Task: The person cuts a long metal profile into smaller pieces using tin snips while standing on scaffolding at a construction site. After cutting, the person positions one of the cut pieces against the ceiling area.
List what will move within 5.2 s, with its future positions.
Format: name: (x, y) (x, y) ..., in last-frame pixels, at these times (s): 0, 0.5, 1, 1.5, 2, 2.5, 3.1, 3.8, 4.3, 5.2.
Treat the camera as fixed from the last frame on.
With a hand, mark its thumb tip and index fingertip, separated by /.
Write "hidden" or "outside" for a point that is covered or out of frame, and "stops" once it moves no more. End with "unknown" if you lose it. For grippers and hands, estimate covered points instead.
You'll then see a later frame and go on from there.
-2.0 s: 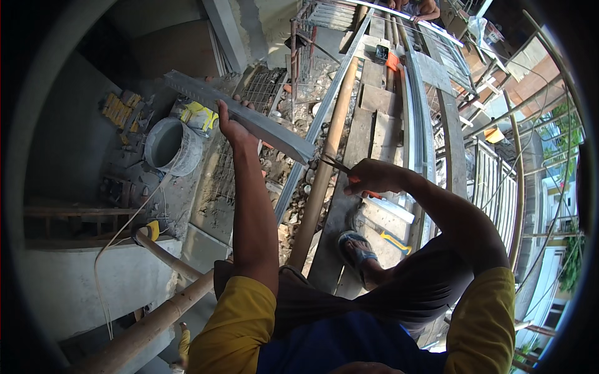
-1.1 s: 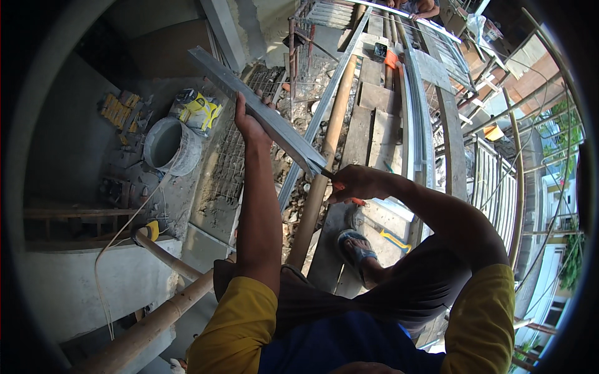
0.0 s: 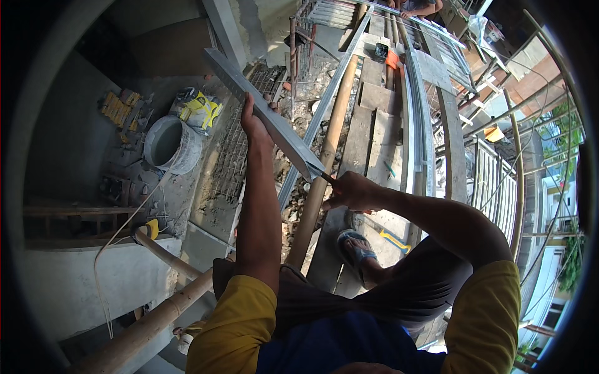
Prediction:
short gray metal profile: (266, 113) (259, 114) (255, 115) (270, 114) (268, 119) (271, 128) (272, 136) (269, 135) (251, 119) (275, 128)
orange-handled tin snips: (335, 183) (333, 180) (332, 178) (324, 191) (319, 194) (317, 198) (321, 191) (324, 185) (329, 200) (339, 161)
left hand: (247, 93)/(257, 94) (239, 95)/(248, 95) (233, 95)/(242, 95) (255, 94)/(263, 95) (256, 97)/(263, 100) (266, 102)/(272, 111) (264, 109)/(270, 118) (257, 110)/(260, 117) (242, 100)/(246, 104) (262, 100)/(270, 107)
right hand: (324, 208)/(347, 202) (330, 193)/(327, 194) (331, 185)/(333, 189) (324, 194)/(329, 202) (322, 210)/(319, 205) (322, 214)/(315, 208) (317, 206)/(322, 211) (317, 197)/(331, 203) (336, 211)/(333, 213) (346, 164)/(343, 156)

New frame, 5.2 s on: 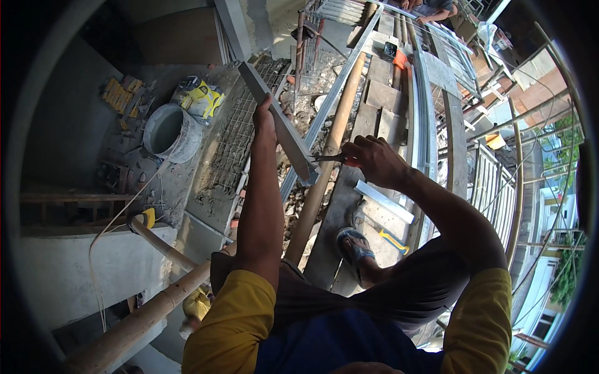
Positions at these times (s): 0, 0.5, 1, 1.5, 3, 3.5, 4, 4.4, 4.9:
short gray metal profile: (279, 121) (280, 125) (284, 125) (284, 128) (300, 121) (298, 130) (303, 140) (309, 144) (308, 143)
orange-handled tin snips: (344, 159) (344, 152) (346, 167) (340, 163) (347, 175) (344, 176) (340, 169) (342, 170) (340, 160)
left hand: (268, 92)/(275, 99) (268, 95)/(277, 102) (271, 97)/(279, 105) (272, 99)/(278, 105) (297, 104)/(282, 97) (299, 108)/(288, 102) (305, 117)/(304, 121) (310, 124)/(311, 131) (305, 125)/(309, 132)
right hand: (351, 162)/(349, 153) (352, 150)/(348, 138) (351, 170)/(348, 164) (341, 175)/(346, 173) (355, 179)/(347, 175) (347, 182)/(342, 176) (347, 172)/(341, 159) (348, 173)/(346, 163) (353, 160)/(343, 153)

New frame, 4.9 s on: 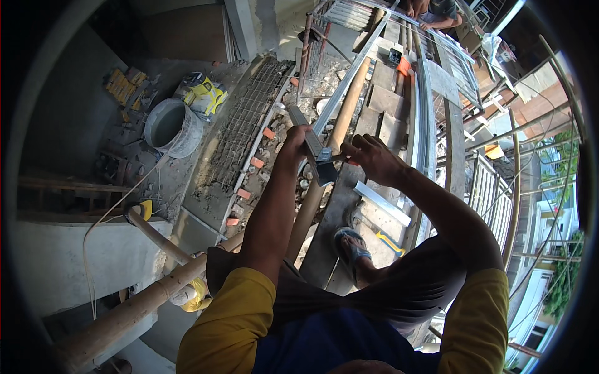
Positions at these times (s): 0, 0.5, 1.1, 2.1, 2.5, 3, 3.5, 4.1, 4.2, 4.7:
short gray metal profile: (312, 142) (313, 145) (306, 122) (275, 104) (271, 103) (292, 67) (290, 68) (288, 92) (299, 96) (350, 137)
orange-handled tin snips: (343, 158) (345, 162) (351, 148) (352, 136) (350, 138) (356, 125) (356, 134) (388, 125) (389, 121) (394, 113)
left hand: (310, 124)/(314, 131) (312, 127)/(316, 135) (304, 103)/(288, 103) (279, 95)/(249, 91) (279, 97)/(249, 87) (310, 79)/(285, 64) (301, 83)/(269, 71) (296, 83)/(258, 72) (310, 89)/(276, 71) (362, 130)/(358, 119)
right hand: (356, 159)/(347, 151) (353, 166)/(350, 157) (357, 151)/(354, 142) (361, 136)/(367, 130) (362, 136)/(363, 134) (366, 129)/(368, 122) (367, 133)/(370, 130) (384, 130)/(387, 129) (386, 130)/(388, 128) (385, 115)/(384, 120)

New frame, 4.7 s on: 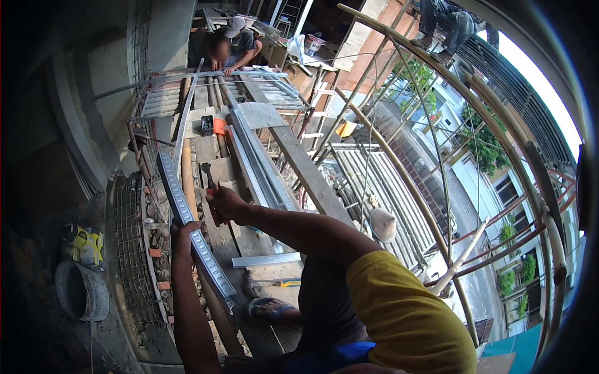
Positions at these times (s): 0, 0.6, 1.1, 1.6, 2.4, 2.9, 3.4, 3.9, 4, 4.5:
short gray metal profile: (193, 236) (201, 236) (192, 243) (195, 234) (149, 237) (128, 249) (104, 258) (99, 251) stops
orange-handled tin snips: (213, 190) (201, 197) (203, 201) (199, 198) (229, 193) (188, 210) (193, 222) (195, 232) (194, 231) (192, 219)
left hand: (197, 225)/(191, 215) (209, 224)/(200, 217) (204, 231)/(192, 223) (205, 223)/(196, 216) (137, 216)/(136, 221) (107, 237)/(113, 238) (91, 250)/(86, 263) (91, 243)/(81, 254) (90, 243)/(79, 255) (88, 250)/(86, 257)
right hand: (207, 197)/(210, 201) (195, 207)/(196, 209) (201, 212)/(212, 217) (205, 202)/(194, 202) (240, 200)/(234, 194) (192, 219)/(181, 211) (210, 230)/(196, 220) (208, 241)/(200, 229) (207, 240)/(199, 228) (200, 231)/(195, 220)

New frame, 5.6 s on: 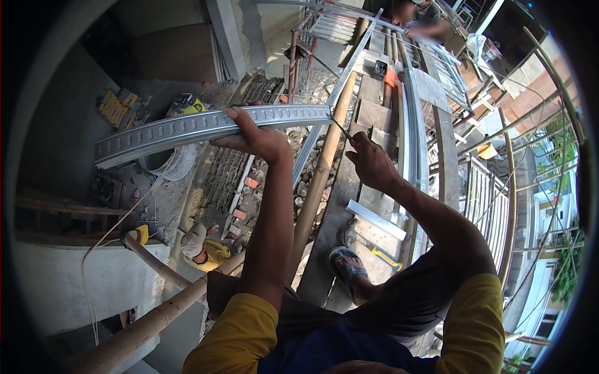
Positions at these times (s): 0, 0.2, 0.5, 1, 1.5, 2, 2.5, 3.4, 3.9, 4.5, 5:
short gray metal profile: (217, 123) (221, 124) (226, 124) (217, 126) (227, 127) (245, 127) (222, 122) (238, 122) (340, 123) (382, 114) (341, 147)
orange-handled tin snips: (350, 137) (350, 137) (352, 134) (345, 137) (349, 134) (350, 136) (345, 144) (378, 118) (392, 92) (425, 88) (409, 97)
left hand: (234, 109)/(203, 122) (236, 113)/(206, 121) (224, 117)/(205, 124) (225, 116)/(198, 125) (239, 115)/(210, 125) (278, 112)/(221, 128) (226, 110)/(201, 125) (219, 108)/(216, 126) (292, 119)/(319, 119) (377, 137)/(352, 120) (365, 126)/(353, 126)
right hand: (349, 154)/(355, 142) (347, 151)/(353, 143) (345, 147)/(349, 152) (344, 152)/(347, 145) (345, 150)/(351, 140) (344, 153)/(350, 142) (339, 160)/(341, 157) (361, 132)/(369, 128) (359, 130)/(365, 102) (390, 102)/(397, 94) (404, 106)/(414, 92)

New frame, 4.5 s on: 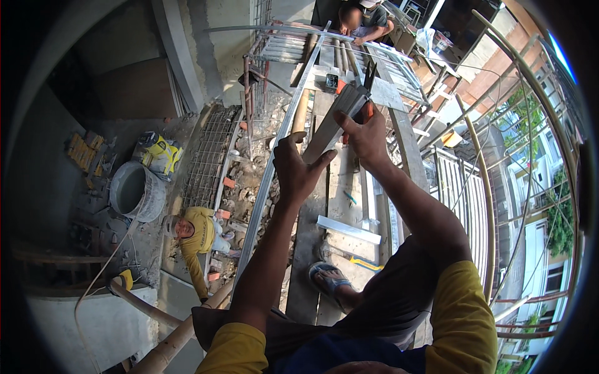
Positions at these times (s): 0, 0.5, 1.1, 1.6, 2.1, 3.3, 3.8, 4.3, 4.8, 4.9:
short gray metal profile: (329, 129) (295, 168) (306, 187) (308, 184) (311, 185) (306, 192) (305, 190) (299, 182) (297, 179) (292, 178)
orange-handled tin snips: (368, 95) (355, 107) (354, 114) (362, 113) (358, 112) (354, 123) (357, 138) (355, 135) (357, 135) (362, 125)
left hand: (329, 152)/(302, 140) (314, 144)/(304, 145) (324, 151)/(319, 157) (328, 152)/(322, 154) (331, 153)/(325, 155) (326, 165)/(321, 169) (322, 176)/(320, 172) (318, 176)/(316, 164) (311, 181)/(308, 168) (308, 177)/(304, 168)
right hand: (335, 116)/(342, 107) (352, 117)/(359, 101) (356, 120)/(358, 114) (362, 122)/(364, 109) (362, 120)/(365, 99) (353, 130)/(354, 125) (354, 152)/(354, 150) (352, 148)/(355, 147) (355, 146)/(354, 140) (360, 141)/(358, 131)

